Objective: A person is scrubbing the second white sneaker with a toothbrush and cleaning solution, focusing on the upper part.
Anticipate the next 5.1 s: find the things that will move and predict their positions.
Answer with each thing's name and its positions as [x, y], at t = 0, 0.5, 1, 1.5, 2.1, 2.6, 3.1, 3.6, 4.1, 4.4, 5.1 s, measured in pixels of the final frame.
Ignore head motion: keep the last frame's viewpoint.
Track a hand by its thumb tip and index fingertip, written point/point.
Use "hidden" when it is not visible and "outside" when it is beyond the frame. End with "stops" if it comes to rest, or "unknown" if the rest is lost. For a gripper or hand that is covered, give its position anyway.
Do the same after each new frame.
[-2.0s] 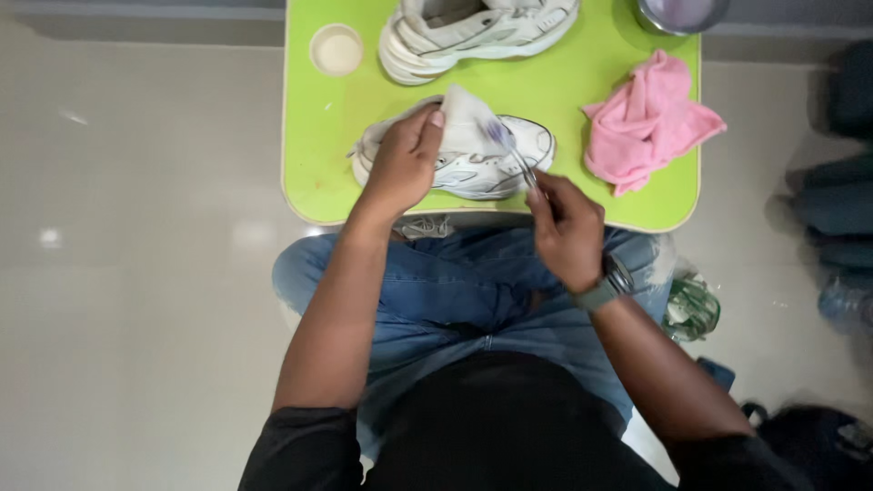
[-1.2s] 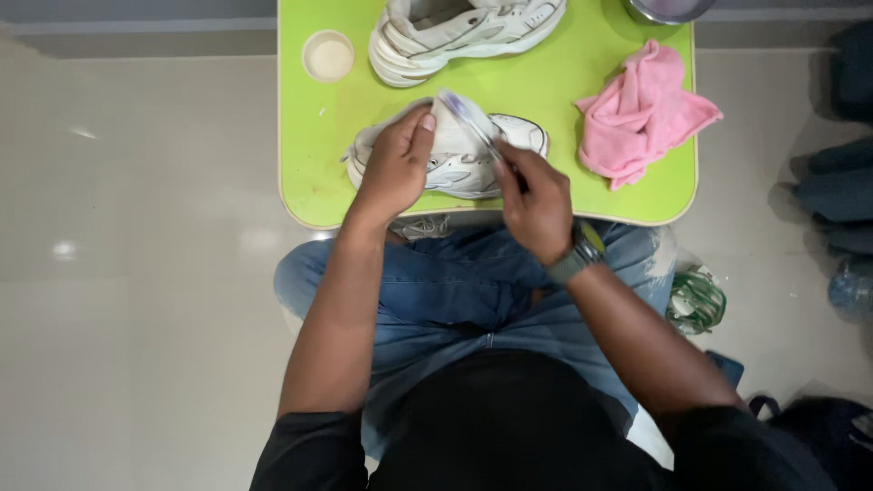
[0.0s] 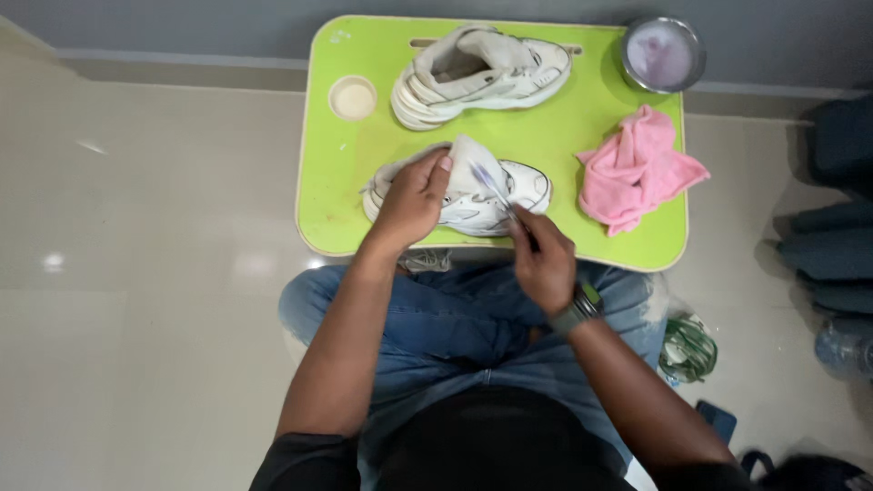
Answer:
purple toothbrush: [507, 207] [500, 202] [497, 197] [499, 197] [504, 202] [498, 196] [499, 197] [499, 192] [498, 191] [517, 215] [518, 187]
right hand: [514, 221]/[513, 208] [509, 217]/[506, 204] [504, 213]/[501, 198] [506, 211]/[505, 198] [511, 219]/[510, 207] [505, 210]/[504, 197] [507, 213]/[505, 200] [508, 208]/[506, 194] [508, 210]/[502, 197] [524, 232]/[520, 222] [527, 209]/[523, 197]

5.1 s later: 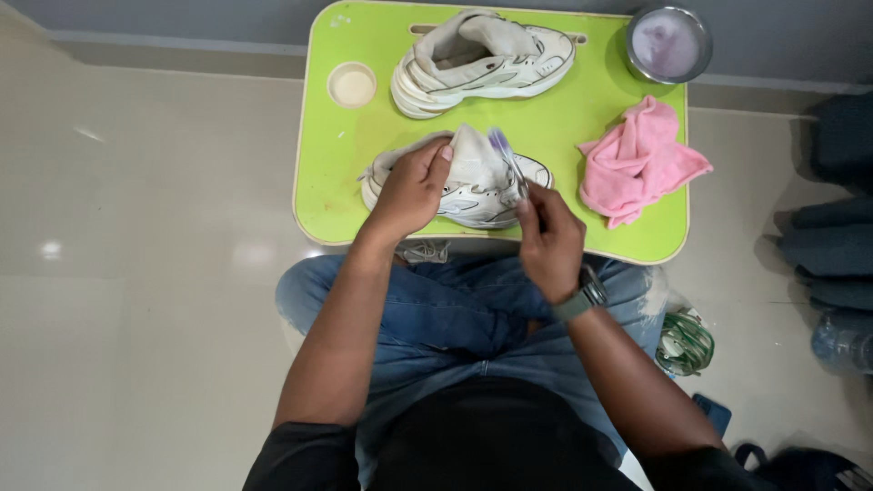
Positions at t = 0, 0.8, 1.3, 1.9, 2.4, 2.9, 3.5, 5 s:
purple toothbrush: [518, 177] [507, 198] [499, 198] [502, 205] [501, 208] [502, 189] [517, 187] [530, 184]
right hand: [526, 199]/[523, 187] [513, 215]/[511, 203] [504, 215]/[504, 203] [511, 222]/[508, 209] [509, 222]/[504, 209] [509, 203]/[505, 191] [529, 197]/[525, 186] [541, 201]/[537, 188]

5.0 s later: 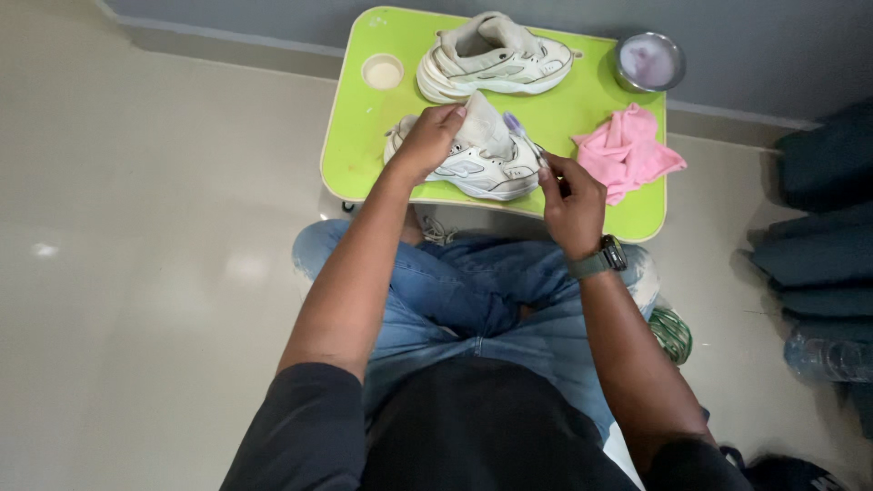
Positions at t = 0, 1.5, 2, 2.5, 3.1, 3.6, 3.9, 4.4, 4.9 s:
white sneaker: [465, 155] [478, 155] [477, 155] [476, 150] [478, 145] [475, 152] [473, 158] [465, 148] [477, 140]
purple toothbrush: [537, 151] [540, 148] [521, 169] [544, 168] [542, 178] [573, 183] [567, 184] [562, 194] [556, 201]
left hand: [462, 110]/[481, 120] [474, 112]/[491, 120] [475, 112]/[490, 133] [483, 116]/[482, 148] [491, 128]/[487, 139] [490, 167]/[471, 148] [491, 186]/[465, 184] [483, 159]/[484, 193] [517, 180]/[506, 166]
right hand: [546, 167]/[543, 155] [551, 164]/[547, 153] [526, 181]/[522, 171] [554, 175]/[551, 167] [551, 193]/[546, 182] [578, 195]/[579, 190] [572, 197]/[572, 187] [568, 209]/[564, 197] [561, 217]/[556, 207]

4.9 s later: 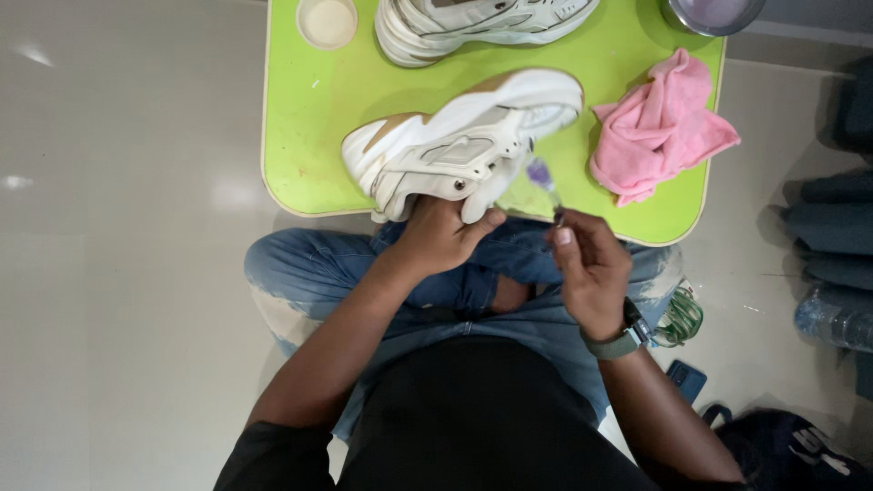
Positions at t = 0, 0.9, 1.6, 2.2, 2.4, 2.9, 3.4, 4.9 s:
purple toothbrush: [558, 210] [561, 190] [572, 179] [541, 196] [542, 199] [536, 196] [574, 175] [582, 169]
left hand: [508, 207]/[495, 173] [488, 182]/[470, 220] [488, 185]/[468, 221] [491, 193]/[470, 220] [494, 192]/[472, 216] [478, 193]/[449, 234] [481, 190]/[454, 232] [473, 173]/[456, 219]
right hand: [563, 231]/[557, 217] [569, 202]/[566, 192] [580, 195]/[574, 183] [546, 208]/[544, 195] [546, 212]/[542, 200] [539, 208]/[537, 197] [581, 186]/[576, 176] [584, 182]/[589, 168]

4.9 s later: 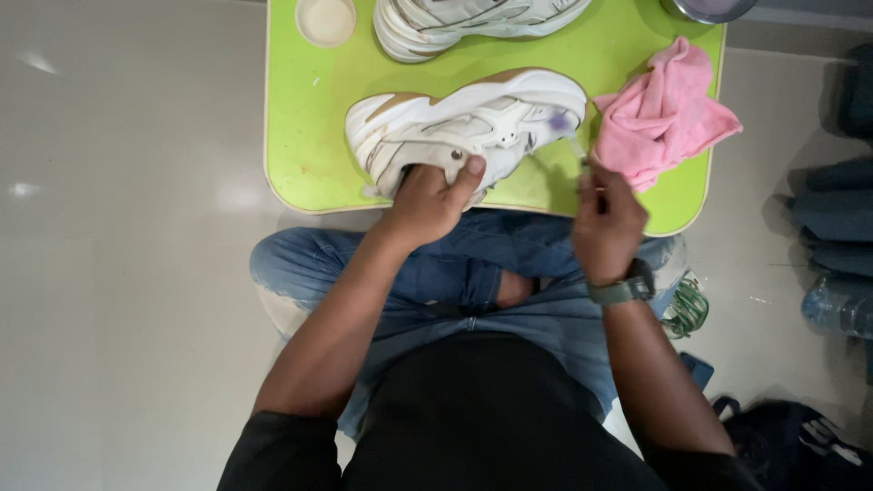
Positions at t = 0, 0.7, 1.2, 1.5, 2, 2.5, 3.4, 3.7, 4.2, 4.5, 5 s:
white sneaker: [461, 135] [461, 127] [462, 124] [462, 125] [461, 127] [460, 126] [448, 136] [450, 136] [446, 142] stops
purple toothbrush: [582, 160] [571, 143] [589, 133] [590, 133] [587, 141] [591, 145] [598, 152] [588, 159] [723, 58] [738, 13] [726, 29]
left hand: [474, 166]/[458, 212] [469, 141]/[469, 167] [472, 138]/[470, 166] [470, 141]/[471, 166] [476, 138]/[471, 174] [470, 137]/[470, 164] [448, 83]/[450, 94] [450, 84]/[452, 95] [467, 94]/[472, 104] [462, 89]/[466, 106] [465, 92]/[465, 111]
right hand: [585, 173]/[590, 159] [574, 156]/[575, 145] [593, 149]/[597, 138] [594, 150]/[596, 139] [589, 153]/[587, 142] [597, 164]/[593, 155] [598, 178]/[599, 167] [587, 185]/[592, 171] [712, 95]/[729, 48] [736, 15]/[744, 3] outside

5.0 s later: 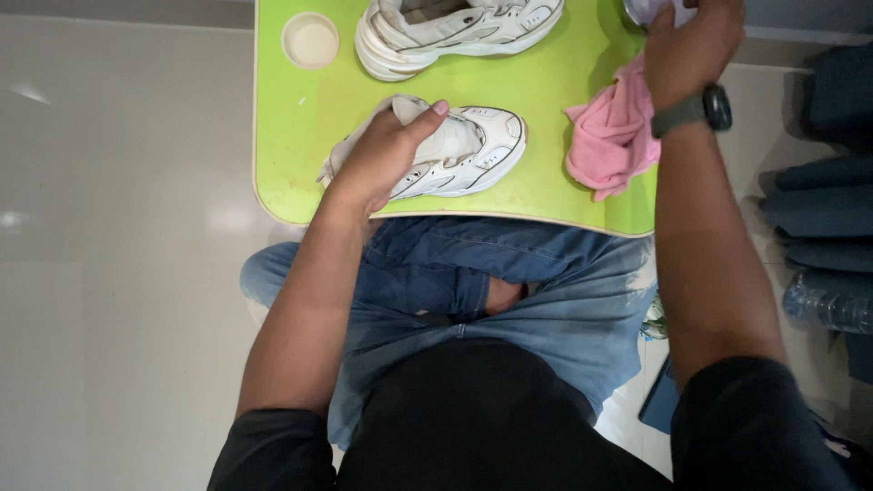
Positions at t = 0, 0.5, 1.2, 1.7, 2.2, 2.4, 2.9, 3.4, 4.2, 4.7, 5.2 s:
purple toothbrush: [682, 42] [664, 62] stops
left hand: [445, 104]/[447, 122] [452, 106]/[452, 128] [450, 106]/[447, 130] [452, 105]/[445, 131] [452, 105]/[438, 132] [451, 105]/[447, 131] [452, 107]/[438, 133] [453, 105]/[437, 133] [452, 104]/[432, 132] [452, 105]/[450, 129] [451, 105]/[444, 129]
right hand: [668, 4]/[684, 2] [497, 154]/[503, 139] [489, 154]/[501, 146] [491, 153]/[501, 154] [497, 149]/[505, 151] [481, 168]/[489, 164] [476, 196]/[490, 165] [469, 215]/[488, 165] [451, 238]/[460, 181] [476, 220]/[486, 169] [482, 216]/[483, 163]

